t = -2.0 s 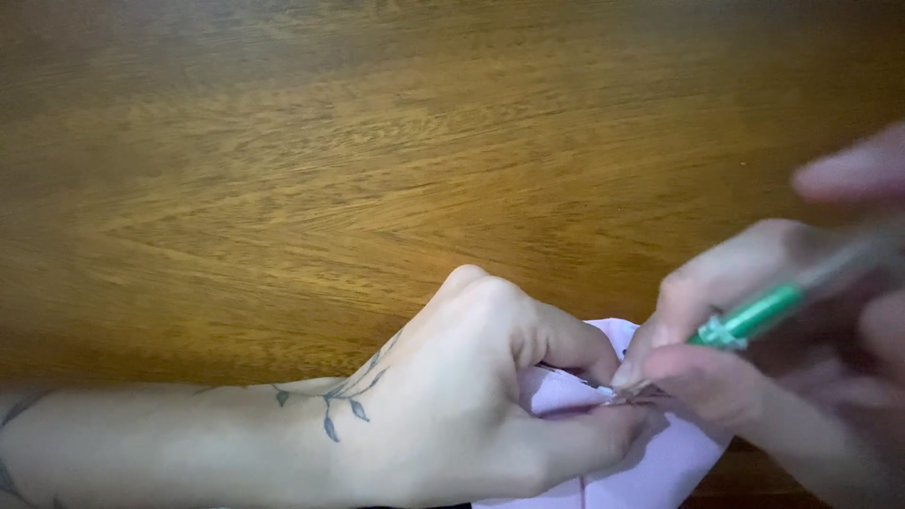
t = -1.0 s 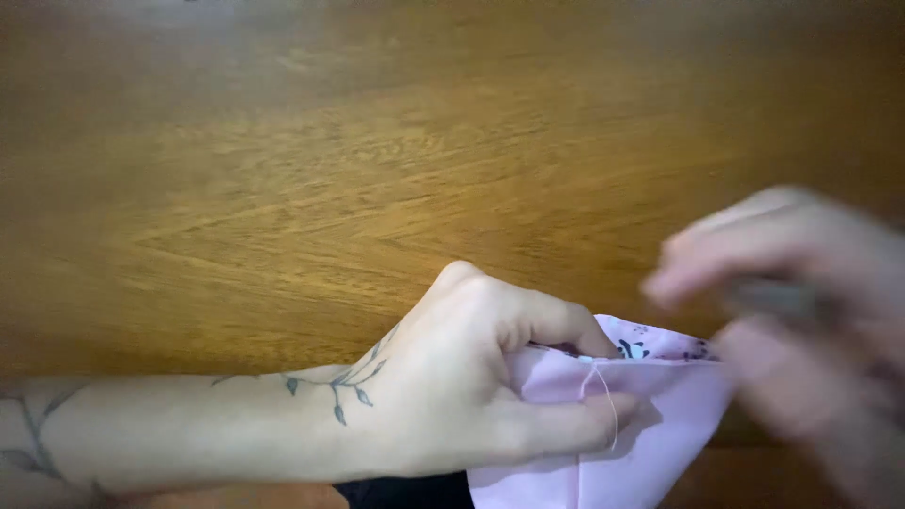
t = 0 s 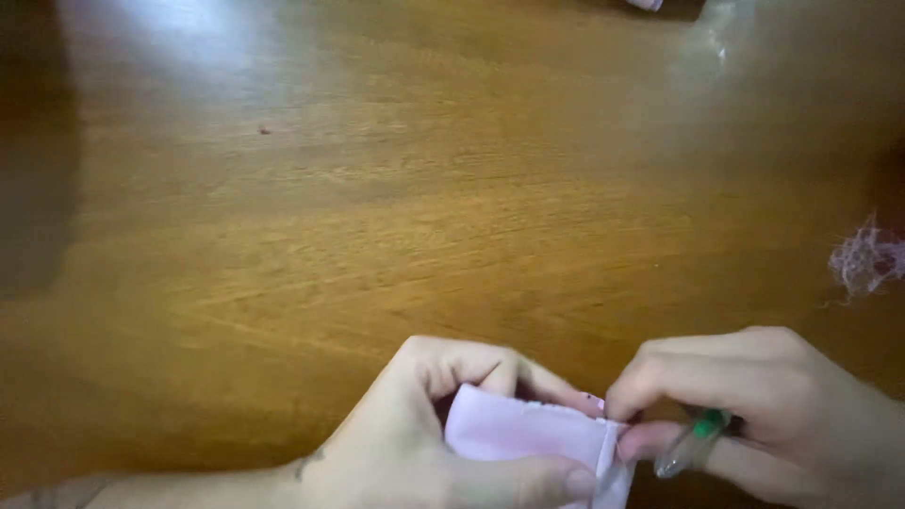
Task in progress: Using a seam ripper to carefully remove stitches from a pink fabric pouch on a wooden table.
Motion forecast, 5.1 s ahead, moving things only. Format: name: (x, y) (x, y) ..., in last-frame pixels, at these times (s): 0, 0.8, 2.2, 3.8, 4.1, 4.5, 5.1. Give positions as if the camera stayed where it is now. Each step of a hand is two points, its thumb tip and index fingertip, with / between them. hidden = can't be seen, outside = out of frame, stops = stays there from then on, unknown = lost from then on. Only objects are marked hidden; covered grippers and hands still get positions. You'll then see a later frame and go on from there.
pink fabric pouch with panda-print lining: (544, 445) (528, 377) (527, 389) (522, 390) (522, 393) stops
green seam ripper with clear cap: (700, 431) (672, 321) (621, 303) hidden hidden hidden (597, 299)
left hand: (574, 466)/(465, 436) (557, 396)/(450, 385) (566, 398)/(452, 383) (559, 391)/(452, 374) (560, 392)/(452, 374) (557, 395)/(450, 379) (566, 400)/(452, 374)
right hand: (635, 446)/(618, 433) (647, 347)/(679, 298) (593, 338)/(619, 295) unknown

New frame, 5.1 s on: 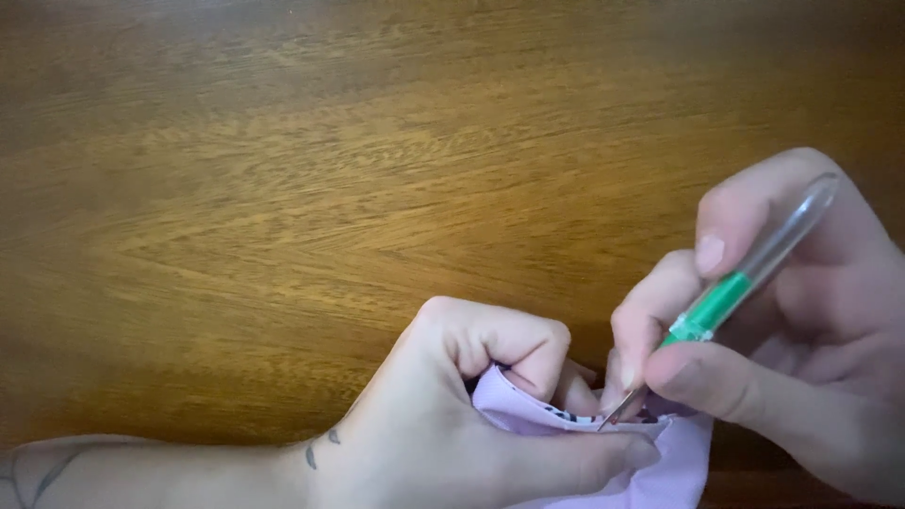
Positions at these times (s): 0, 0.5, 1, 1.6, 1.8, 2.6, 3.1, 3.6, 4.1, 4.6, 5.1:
pink fabric pouch with panda-print lining: (594, 452) (594, 455) (595, 475) outside outside outside outside outside outside outside outside
green seam ripper with clear cap: (718, 304) (815, 329) outside outside outside hidden hidden hidden hidden hidden outside
left hand: (652, 453)/(479, 407) (645, 453)/(475, 406) (660, 450)/(484, 423) (656, 492)/(490, 451) (631, 467)/(481, 436) outside outside outside outside outside outside
right hand: (671, 369)/(726, 278) (787, 380)/(795, 287) (702, 465)/(706, 433) outside outside outside outside outside outside outside outside

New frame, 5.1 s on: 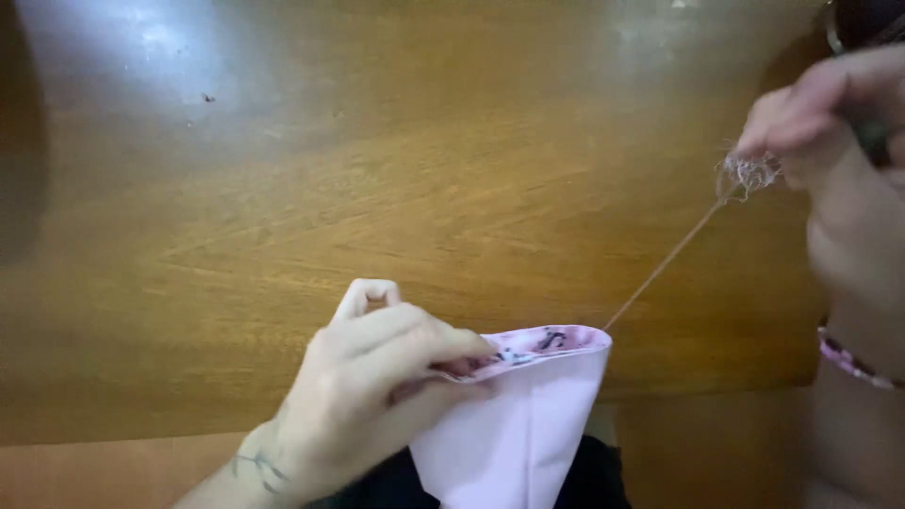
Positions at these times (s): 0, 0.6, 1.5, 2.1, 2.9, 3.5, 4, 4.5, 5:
pink fabric pouch with panda-print lining: (509, 424) (343, 357) (381, 312) (458, 268) (478, 264) (478, 249) (473, 265) (477, 273) (516, 291)
green seam ripper with clear cap: (870, 139) outside (709, 155) (838, 112) (588, 245) (810, 79) (898, 49) (743, 104) outside
long pink thread: (672, 257) (627, 160) (577, 225) (662, 171) (630, 138) (659, 124) (711, 71) (690, 81) hidden
left hand: (481, 380)/(485, 356) (340, 220)/(325, 240) (431, 186)/(405, 222) (518, 173)/(514, 126) (561, 234)/(525, 221) (557, 232)/(506, 214) (550, 235)/(506, 219) (550, 238)/(518, 218) (573, 280)/(565, 248)
right hand: (796, 122)/(792, 126) (847, 62)/(838, 71) (632, 193)/(632, 190) (811, 123)/(783, 163) (575, 220)/(570, 208) (756, 91)/(699, 82) (828, 53)/(799, 56) (719, 104)/(711, 77) (818, 81)/(840, 43)

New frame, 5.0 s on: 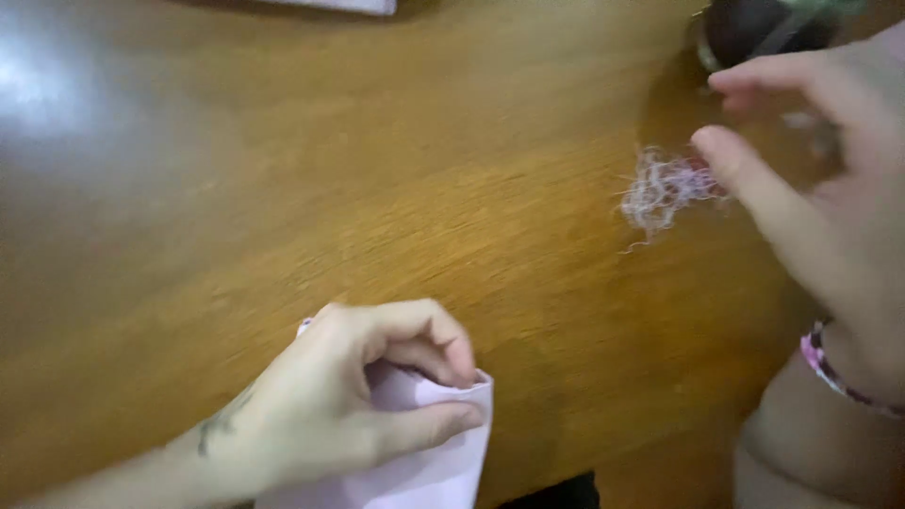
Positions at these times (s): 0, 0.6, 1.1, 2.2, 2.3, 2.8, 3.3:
pink fabric pouch with panda-print lining: (410, 460) (366, 505) (325, 426) outside outside outside outside
green seam ripper with clear cap: (809, 130) (514, 420) (490, 407) outside outside outside outside
left hand: (476, 420)/(459, 388) (429, 456)/(315, 446) (333, 404)/(329, 410) outside outside outside outside
right hand: (692, 141)/(706, 101) (437, 483)/(439, 428) (413, 426)/(407, 396) outside outside outside outside

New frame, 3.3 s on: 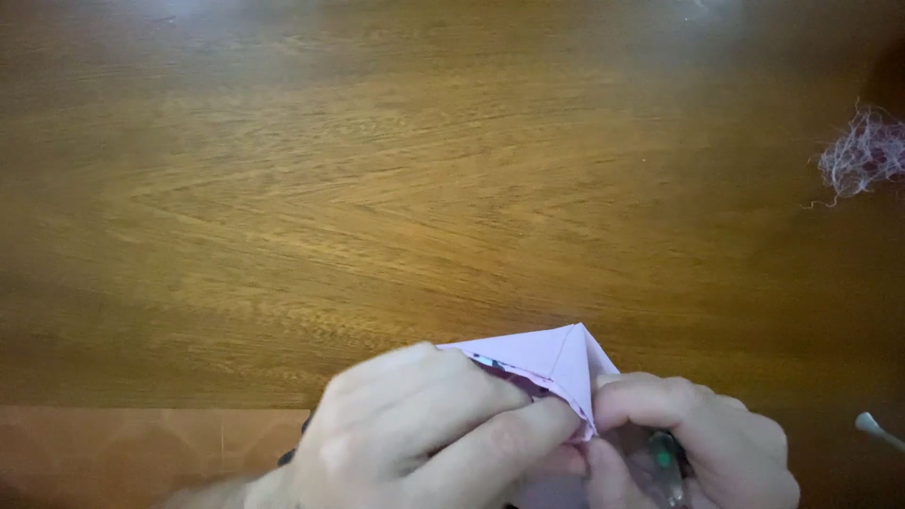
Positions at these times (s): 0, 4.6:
pink fabric pouch with panda-print lining: (537, 382) (528, 279)
left hand: (554, 431)/(562, 428) (529, 253)/(540, 243)
right hand: (576, 424)/(578, 426) (640, 272)/(597, 262)

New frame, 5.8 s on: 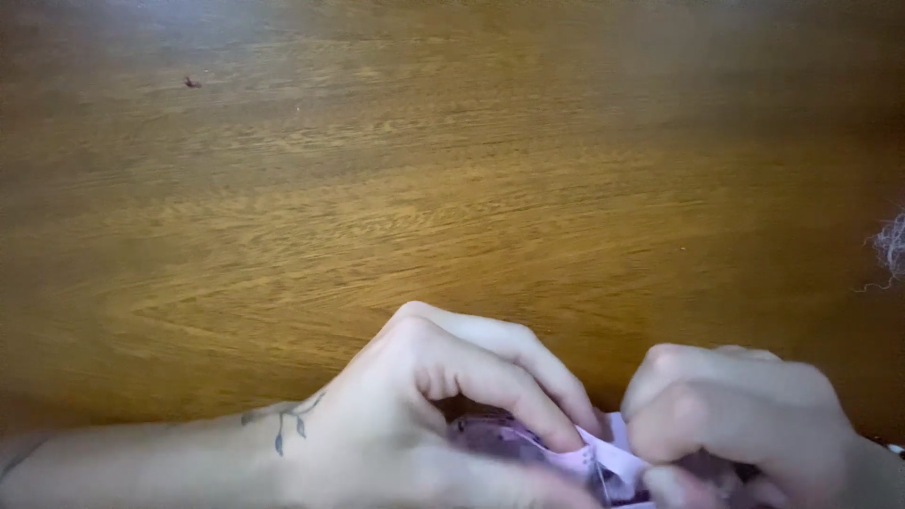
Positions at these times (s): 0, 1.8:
left hand: (570, 501)/(580, 463) (578, 422)/(561, 416)
right hand: (649, 479)/(645, 480) (658, 423)/(593, 392)

